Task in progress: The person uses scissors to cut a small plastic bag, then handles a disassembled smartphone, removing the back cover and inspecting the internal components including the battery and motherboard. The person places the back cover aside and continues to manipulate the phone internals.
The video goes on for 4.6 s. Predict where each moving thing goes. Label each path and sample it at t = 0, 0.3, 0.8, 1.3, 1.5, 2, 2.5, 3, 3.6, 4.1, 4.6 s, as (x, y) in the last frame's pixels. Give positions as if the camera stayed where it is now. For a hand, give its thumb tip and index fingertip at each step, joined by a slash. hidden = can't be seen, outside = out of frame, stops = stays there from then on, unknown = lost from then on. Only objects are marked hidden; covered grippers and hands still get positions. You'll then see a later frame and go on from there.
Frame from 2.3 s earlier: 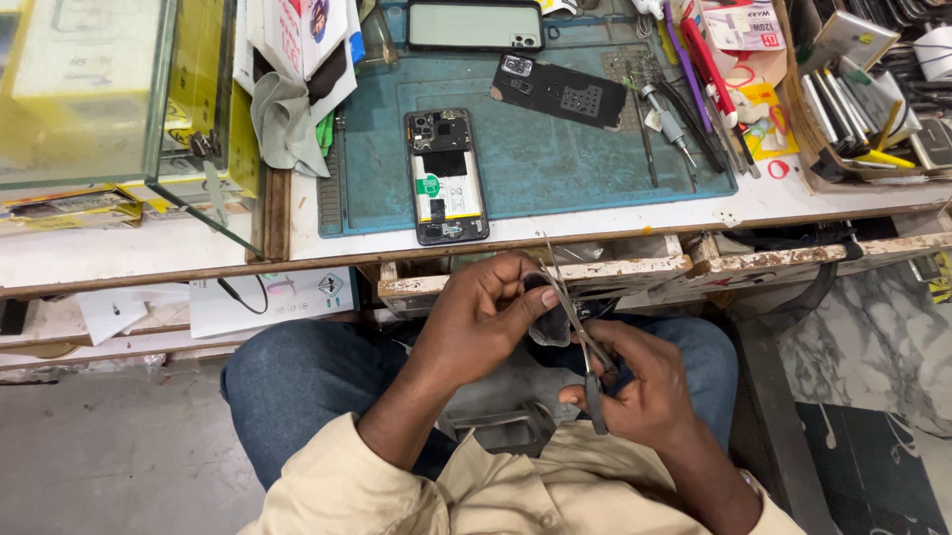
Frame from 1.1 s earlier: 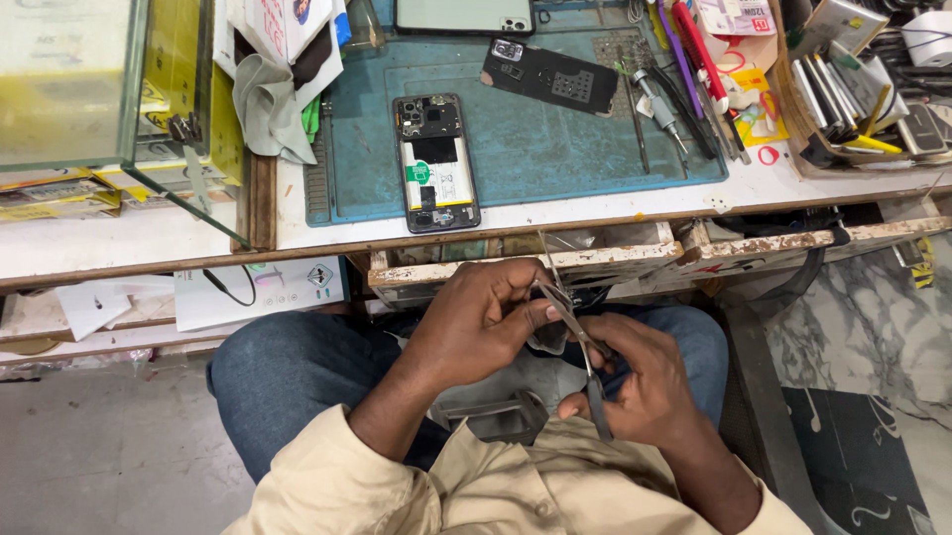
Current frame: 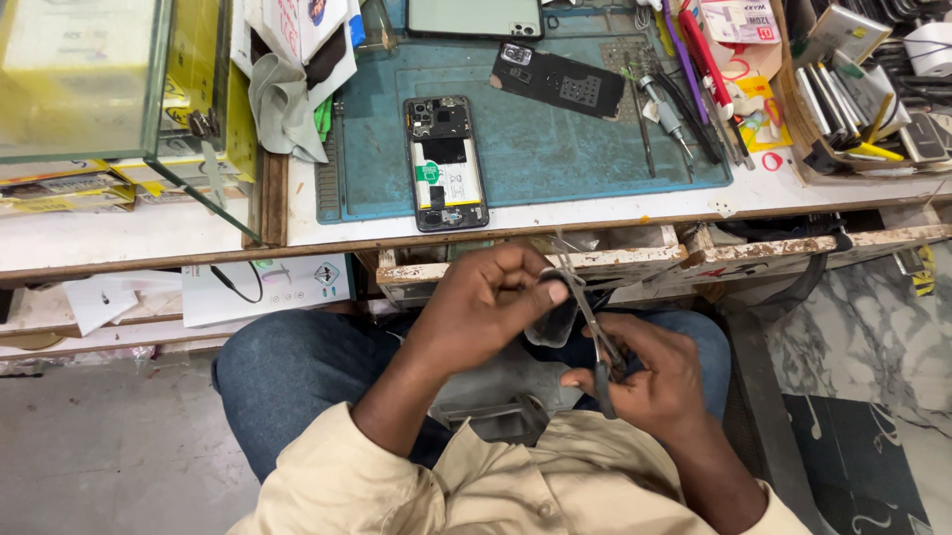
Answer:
metal scissors with black handles: (597, 333) (587, 324) (584, 328) (596, 341) (598, 348) (598, 348) (592, 345) (595, 358) (593, 361) (586, 367) (588, 368)
small dark plastic piece: (552, 317) (553, 306) (538, 290) (537, 298) (530, 307) (529, 307) (529, 290) (529, 314) (518, 295) (528, 314) (530, 318)
left hand: (563, 290)/(555, 291) (556, 278)/(558, 272) (559, 283)/(561, 280) (565, 299)/(556, 302) (562, 315)/(553, 304) (559, 313)/(562, 313) (558, 303)/(559, 298) (557, 336)/(556, 322) (548, 322)/(546, 319) (557, 342)/(556, 341) (561, 348)/(562, 343)
right hand: (562, 380)/(594, 326) (553, 370)/(588, 314) (548, 380)/(582, 320) (569, 393)/(595, 338) (576, 403)/(598, 348) (576, 404)/(597, 349) (565, 399)/(589, 350) (581, 415)/(596, 362) (576, 414)/(592, 359) (565, 437)/(582, 371) (570, 439)/(589, 380)

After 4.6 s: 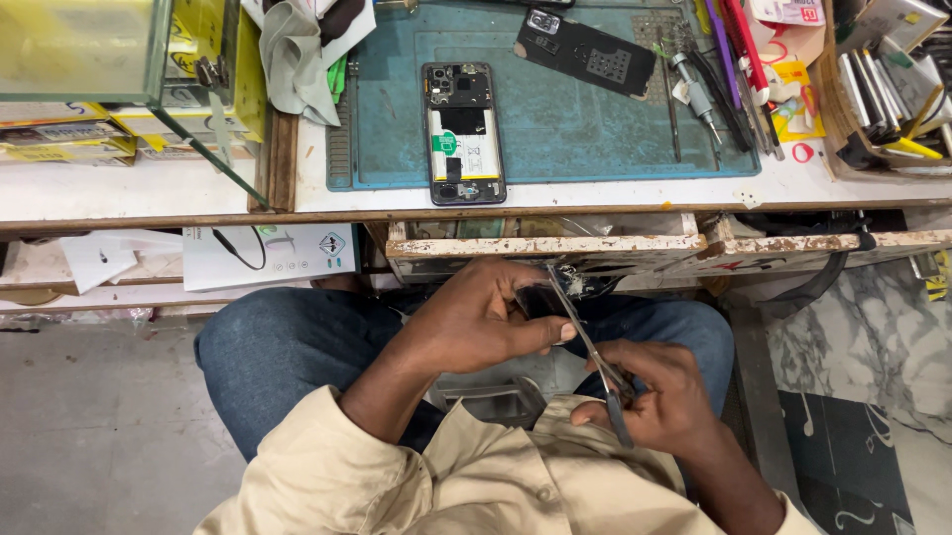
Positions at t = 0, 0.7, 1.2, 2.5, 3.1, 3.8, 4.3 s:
small dark plastic piece: (540, 302) (547, 289) (552, 323) (554, 344) (552, 312) (551, 306) (552, 316)
left hand: (570, 333)/(571, 328) (564, 296)/(570, 299) (576, 343)/(574, 333) (559, 338)/(559, 336) (564, 309)/(563, 304) (558, 279)/(554, 278) (565, 302)/(561, 302)
right hand: (571, 425)/(593, 367) (571, 417)/(593, 347) (568, 431)/(585, 357) (566, 426)/(595, 367) (561, 406)/(592, 350) (589, 421)/(577, 368) (569, 409)/(578, 368)

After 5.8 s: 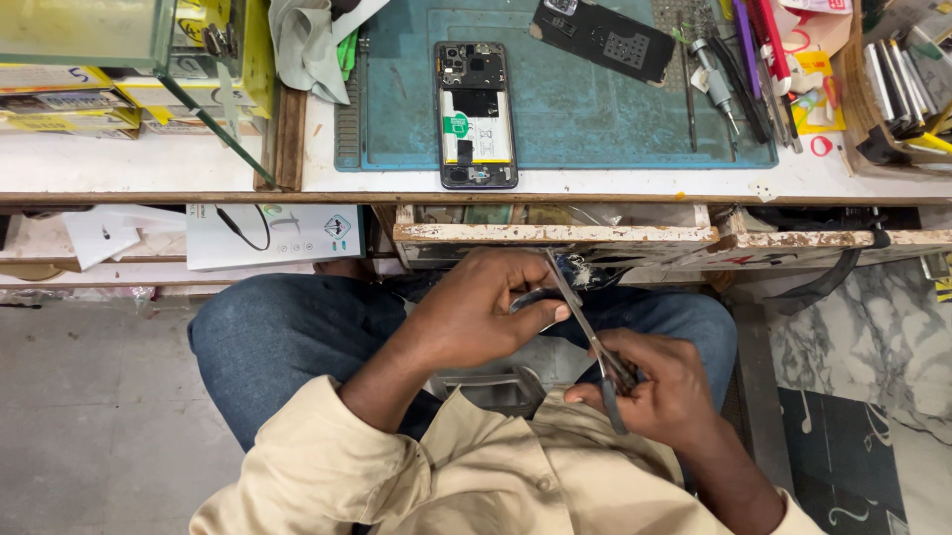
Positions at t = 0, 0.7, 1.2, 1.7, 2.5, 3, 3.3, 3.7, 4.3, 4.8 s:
metal scissors with black handles: (597, 345) (598, 337) (595, 352) (591, 353) (598, 352) (590, 355) (592, 368) (588, 405) (556, 397) (550, 389)
small dark plastic piece: (533, 299) (542, 295) (532, 311) (519, 297) (526, 279) (530, 302) (528, 316) (518, 365) (499, 380) (494, 365)
left hand: (562, 314)/(558, 299) (578, 302)/(577, 300) (558, 334)/(563, 316) (546, 330)/(547, 309) (555, 306)/(555, 300) (557, 334)/(558, 318) (564, 347)/(562, 334) (551, 386)/(548, 380) (527, 401)/(519, 396) (512, 373)/(513, 374)
right hand: (567, 396)/(596, 351) (565, 397)/(595, 336) (573, 410)/(596, 353) (569, 408)/(592, 354) (575, 409)/(596, 355) (567, 423)/(592, 361) (569, 431)/(595, 376) (580, 467)/(595, 407) (559, 473)/(567, 400) (550, 466)/(555, 390)

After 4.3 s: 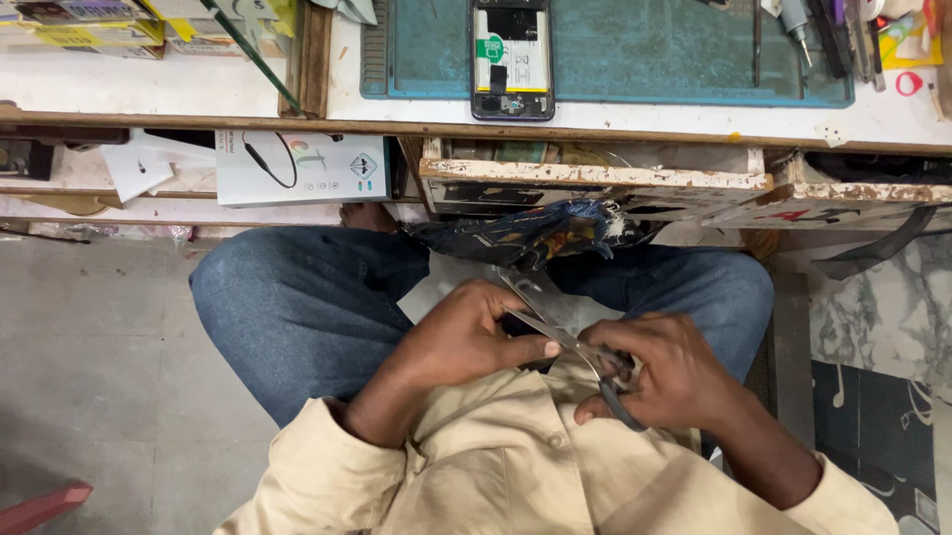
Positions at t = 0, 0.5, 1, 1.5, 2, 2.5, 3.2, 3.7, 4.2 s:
metal scissors with black handles: (579, 349) (574, 340) (579, 353) (577, 350) (593, 322) (607, 303) (580, 285) (567, 272) (568, 302)
small dark plastic piece: (522, 328) (518, 313) (533, 335) (540, 345) (533, 313) (518, 266) (557, 300) (562, 311) (571, 309)
left hand: (549, 350)/(541, 346) (536, 322)/(537, 323) (544, 335)/(526, 349) (553, 340)/(524, 364) (549, 314)/(547, 334) (532, 277)/(542, 275) (588, 310)/(578, 296) (598, 332)/(586, 316) (619, 326)/(602, 309)
right hand: (577, 422)/(590, 353) (569, 415)/(579, 342) (569, 425)/(580, 357) (567, 417)/(579, 356) (578, 396)/(583, 319) (584, 345)/(609, 286) (558, 331)/(602, 317) (552, 346)/(610, 337) (560, 388)/(567, 347)

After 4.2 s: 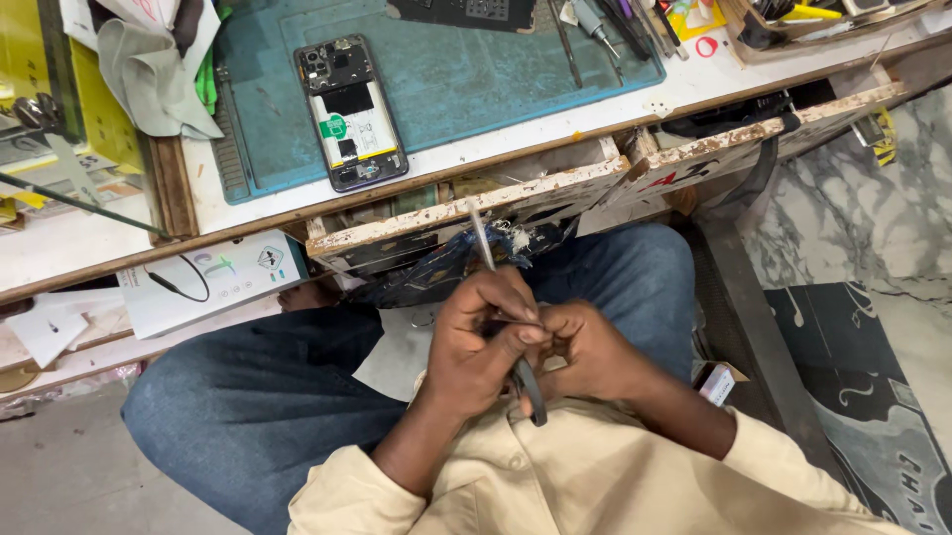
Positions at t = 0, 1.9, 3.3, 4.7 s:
small dark plastic piece: (503, 327) (474, 239) (499, 270) (471, 37)
opened smartphone with exposed battery: (351, 114) (351, 114) (351, 114) (366, 49)
left hand: (540, 332)/(523, 320) (466, 247)/(449, 204) (465, 250)/(470, 248) (351, 30)/outside

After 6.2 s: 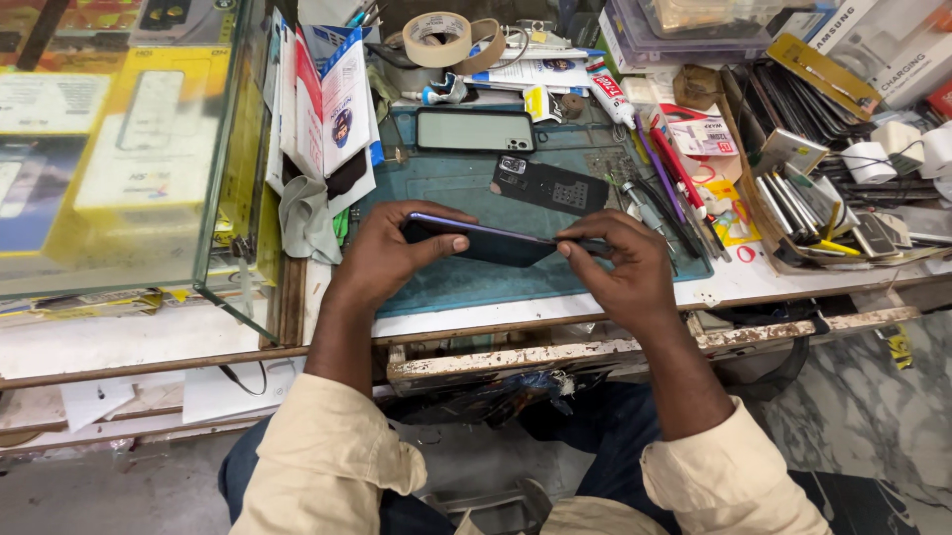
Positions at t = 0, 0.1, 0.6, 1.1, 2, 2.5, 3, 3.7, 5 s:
small dark plastic piece: (583, 244) (583, 243) (583, 243) (583, 246) (595, 240) (596, 237) (595, 230) (547, 229) hidden
opened smartphone with exposed battery: (482, 241) (482, 241) (486, 239) (487, 239) (492, 236) (492, 235) (499, 227) (496, 228) (549, 197)
left hand: (466, 251)/(470, 221) (468, 251)/(471, 224) (474, 251)/(478, 227) (476, 248)/(481, 226) (478, 244)/(480, 226) (483, 239)/(480, 224) (491, 231)/(478, 217) (500, 240)/(493, 221) (566, 219)/(546, 195)
right hand: (564, 247)/(563, 235) (563, 249)/(564, 237) (564, 247)/(563, 235) (564, 250)/(563, 236) (572, 244)/(568, 234) (570, 243)/(568, 230) (568, 235)/(570, 223) (541, 233)/(536, 222) (575, 199)/(583, 185)

